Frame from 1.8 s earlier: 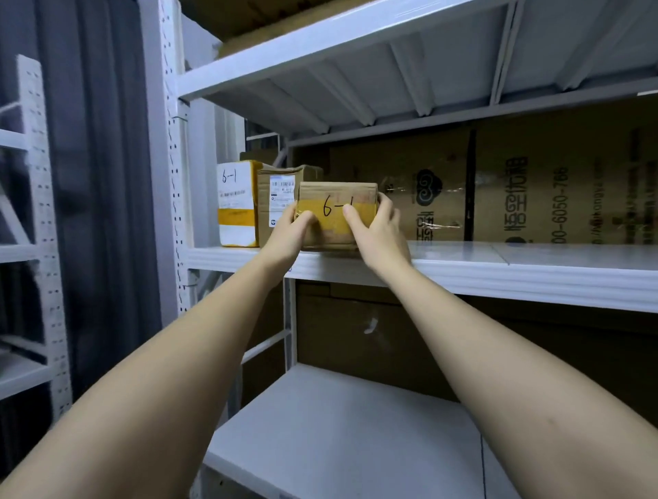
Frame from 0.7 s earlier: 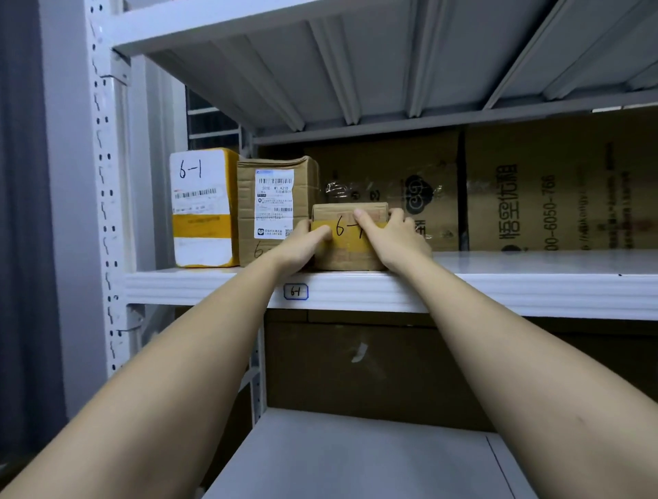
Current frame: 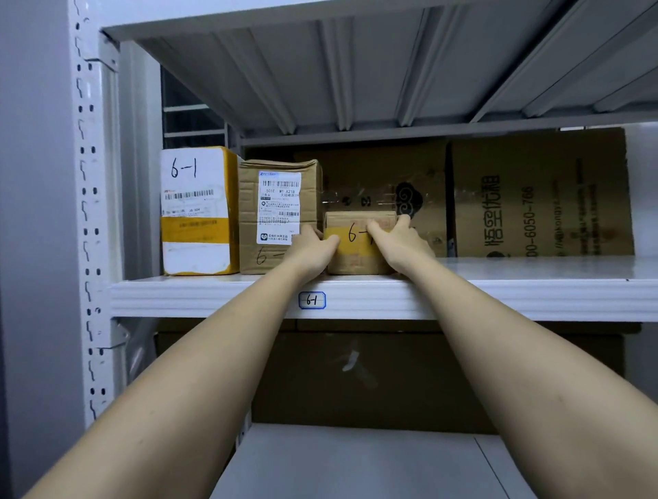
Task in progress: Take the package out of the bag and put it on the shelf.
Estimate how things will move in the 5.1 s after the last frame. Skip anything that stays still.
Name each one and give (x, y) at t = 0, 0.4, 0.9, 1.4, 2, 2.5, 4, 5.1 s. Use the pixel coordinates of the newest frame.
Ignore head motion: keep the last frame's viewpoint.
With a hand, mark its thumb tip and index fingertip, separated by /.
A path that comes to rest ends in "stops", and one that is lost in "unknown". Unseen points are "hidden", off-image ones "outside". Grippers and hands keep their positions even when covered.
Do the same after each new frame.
left hand: (334, 236)/(322, 237) (331, 240)/(319, 238) (354, 224)/(350, 210) (527, 281)/(524, 266) outside outside unknown
right hand: (370, 219)/(397, 220) (369, 224)/(394, 221) (402, 201)/(405, 200) (573, 273)/(562, 280) outside outside unknown

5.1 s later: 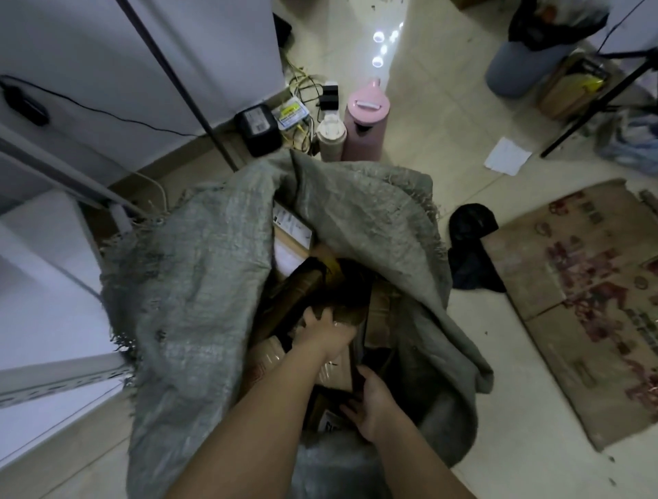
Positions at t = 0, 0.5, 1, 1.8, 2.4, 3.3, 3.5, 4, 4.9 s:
small cardboard box with shiny clear tape: (331, 360) (333, 361) (305, 406) hidden hidden hidden hidden hidden hidden
left hand: (355, 322)/(328, 305) (357, 299)/(301, 291) (247, 283)/(285, 337) unknown
right hand: (353, 367)/(345, 371) (362, 366)/(339, 378) (389, 371)/(427, 367) unknown

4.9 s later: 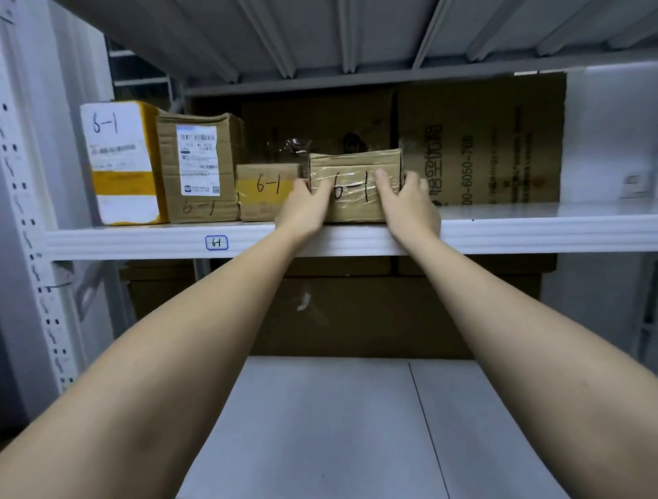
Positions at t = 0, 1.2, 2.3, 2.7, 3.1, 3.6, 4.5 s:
small cardboard box with shiny clear tape: (355, 187) (342, 191) (345, 188) (348, 190) (348, 190) hidden hidden
left hand: (326, 176)/(306, 178) (293, 190)/(293, 156) (341, 201)/(339, 170) (477, 223)/(465, 209) outside outside outside
right hand: (382, 169)/(406, 168) (362, 176)/(370, 158) (377, 163)/(383, 153) (518, 192)/(515, 190) outside outside outside

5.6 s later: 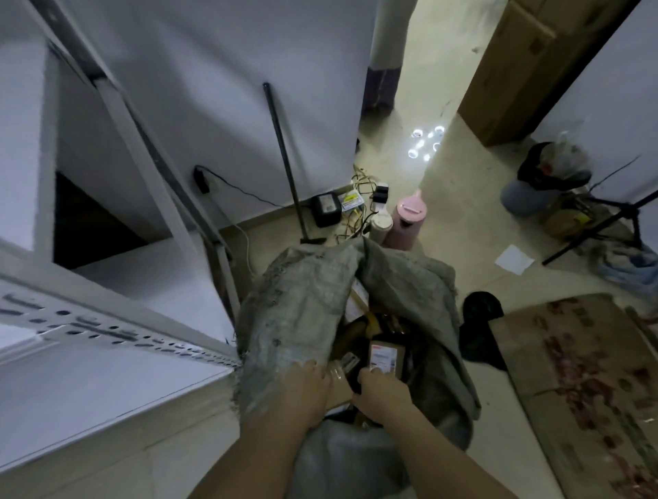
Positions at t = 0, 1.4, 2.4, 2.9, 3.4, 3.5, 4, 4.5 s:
cardboard box with red print and white label: (337, 388) (319, 381) (344, 339) (336, 320) (344, 308) (354, 306) (356, 283) (383, 287)
gray-green woven sack: (355, 365) (359, 360) (349, 379) stops
left hand: (319, 404)/(324, 373) (275, 372)/(276, 354) (347, 348)/(306, 332) (329, 371)/(302, 308) (331, 390)/(310, 304) (353, 348)/(332, 300) (368, 222)/(394, 308) (353, 218)/(382, 292)
right hand: (354, 389)/(359, 377) (330, 402)/(333, 350) (377, 333)/(371, 345) (392, 299)/(361, 311) (366, 288)/(393, 284) (363, 299)/(410, 243) (344, 356)/(353, 178) (503, 178)/(474, 201)

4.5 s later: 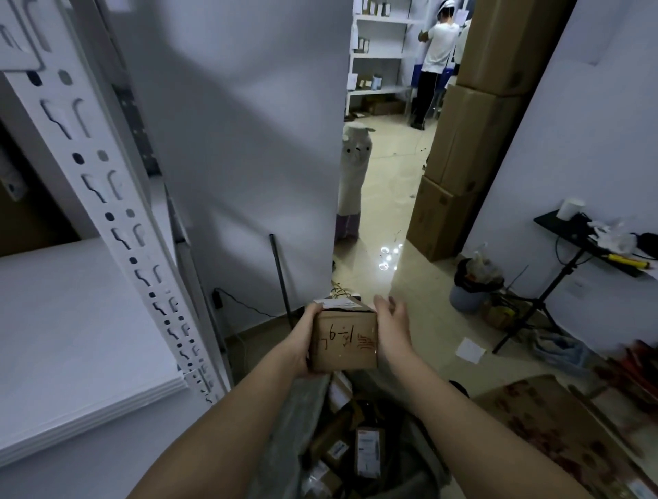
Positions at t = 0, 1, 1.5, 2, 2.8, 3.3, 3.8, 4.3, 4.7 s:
cardboard box with red print and white label: (344, 335) outside hidden hidden hidden hidden hidden hidden hidden
left hand: (329, 305)/(343, 334) outside unknown
right hand: (371, 289)/(376, 297) (212, 456)/outside unknown

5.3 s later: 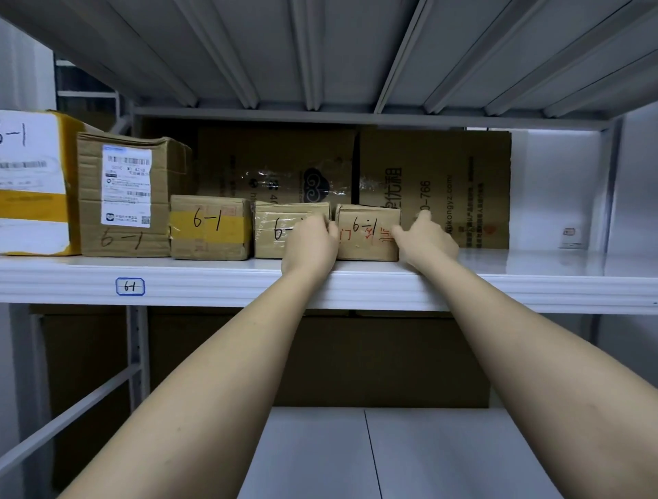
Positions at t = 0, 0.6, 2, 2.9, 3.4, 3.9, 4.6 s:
cardboard box with red print and white label: (368, 233) (390, 239) hidden hidden hidden hidden hidden
left hand: (326, 222)/(329, 235) (461, 269)/(450, 275) outside outside outside outside outside
right hand: (397, 222)/(418, 219) (507, 274)/(501, 276) outside outside outside outside outside

